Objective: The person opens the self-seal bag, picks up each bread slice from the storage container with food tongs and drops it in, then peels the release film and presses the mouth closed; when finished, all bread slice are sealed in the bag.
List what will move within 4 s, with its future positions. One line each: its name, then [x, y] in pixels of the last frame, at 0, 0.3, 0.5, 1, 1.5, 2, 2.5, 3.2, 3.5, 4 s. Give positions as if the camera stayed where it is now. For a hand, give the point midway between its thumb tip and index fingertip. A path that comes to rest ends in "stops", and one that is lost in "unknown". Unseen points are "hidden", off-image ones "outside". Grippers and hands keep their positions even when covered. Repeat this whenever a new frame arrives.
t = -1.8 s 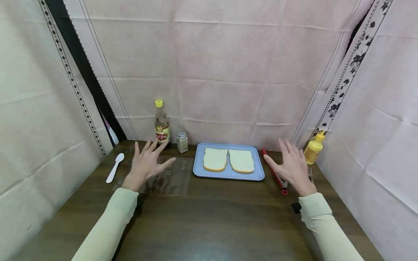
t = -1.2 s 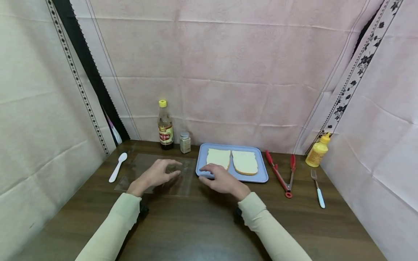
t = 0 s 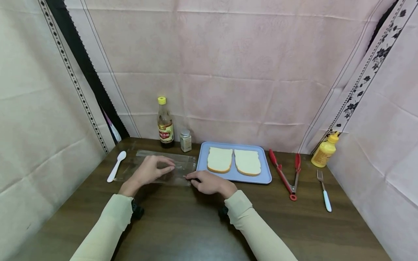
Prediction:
red-tipped food tongs: [289, 175] [289, 175] [289, 175] [289, 175] [289, 175] [289, 174] [289, 174] [257, 177] [259, 179] [262, 176]
left hand: [173, 167] [169, 158] [170, 160] [171, 162] stops
right hand: [187, 180] [189, 178] [188, 176] [235, 166] [286, 166] [289, 171] [286, 174] [257, 176] [258, 178] [263, 177]

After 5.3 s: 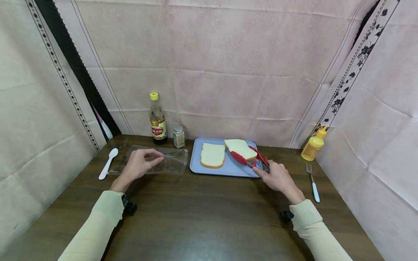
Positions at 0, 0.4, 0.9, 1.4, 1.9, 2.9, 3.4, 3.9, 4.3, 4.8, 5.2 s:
red-tipped food tongs: [257, 164] [246, 159] [224, 163] [216, 168] [211, 167] [201, 165] [195, 167] [191, 169] [187, 167] stops
white bread slice: [241, 149] [223, 143] [197, 156] [189, 164] [182, 164] [173, 161] [168, 165] [165, 167] [164, 166] [166, 163] [167, 164]
right hand: [258, 168] [245, 161] [224, 165] [217, 168] [211, 168] [201, 165] [196, 167] [192, 169] [187, 168] stops

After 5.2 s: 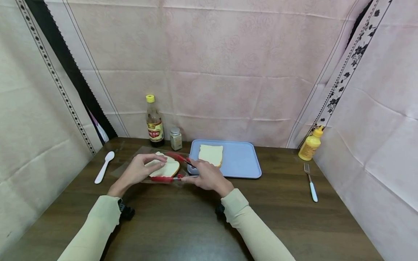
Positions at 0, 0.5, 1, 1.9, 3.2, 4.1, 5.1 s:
red-tipped food tongs: [183, 170] [182, 169] [190, 169] [221, 162] [236, 163] [229, 161] [219, 171]
white bread slice: [210, 155] [210, 155] [210, 155] [210, 155] [215, 154] [203, 151] [189, 168]
right hand: [183, 169] [184, 169] [189, 171] [220, 164] [234, 166] [228, 164] [219, 173]

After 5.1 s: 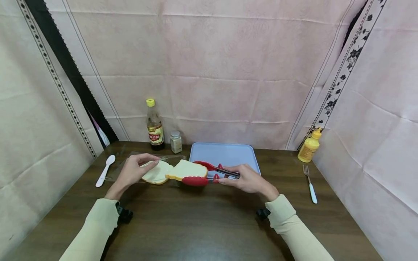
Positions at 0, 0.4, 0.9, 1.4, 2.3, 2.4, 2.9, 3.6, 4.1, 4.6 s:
red-tipped food tongs: [218, 173] [218, 171] [216, 176] [217, 171] [214, 172] [215, 172] [216, 172] [212, 170] [211, 171] [207, 170]
white bread slice: [188, 170] [188, 170] [188, 174] [187, 169] [182, 172] [183, 172] [183, 171] [180, 168] [179, 170] [175, 169]
right hand: [218, 175] [219, 173] [217, 177] [217, 173] [216, 174] [216, 174] [217, 174] [213, 171] [212, 172] [207, 171]

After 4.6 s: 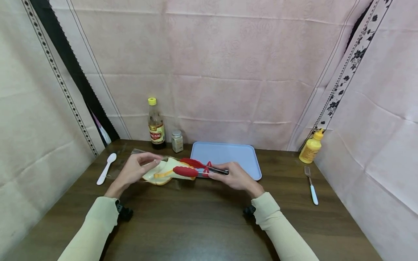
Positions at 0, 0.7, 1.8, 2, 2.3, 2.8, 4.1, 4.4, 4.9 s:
red-tipped food tongs: [208, 170] [202, 168] [193, 166] [190, 166] [189, 166] [190, 166] [185, 165] [184, 167] [192, 171]
white bread slice: [176, 168] [170, 166] [166, 166] [164, 165] stops
right hand: [208, 171] [202, 169] [192, 167] [190, 167] [189, 167] [190, 167] [184, 166] [184, 168] [193, 170]

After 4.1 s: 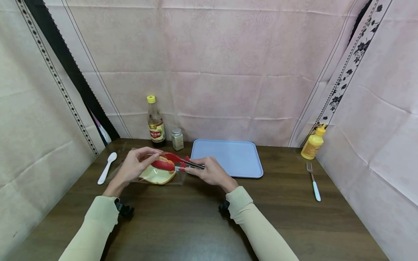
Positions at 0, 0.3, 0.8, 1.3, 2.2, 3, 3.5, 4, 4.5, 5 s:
red-tipped food tongs: [185, 164] [185, 166] [193, 169] [231, 162] [289, 164] [282, 170] stops
left hand: [158, 154] [159, 157] [160, 163] [160, 157] [162, 162] [166, 150] [182, 153] [179, 156] stops
right hand: [185, 165] [185, 166] [194, 169] [231, 163] [287, 164] [274, 155] [201, 154] [181, 158] stops

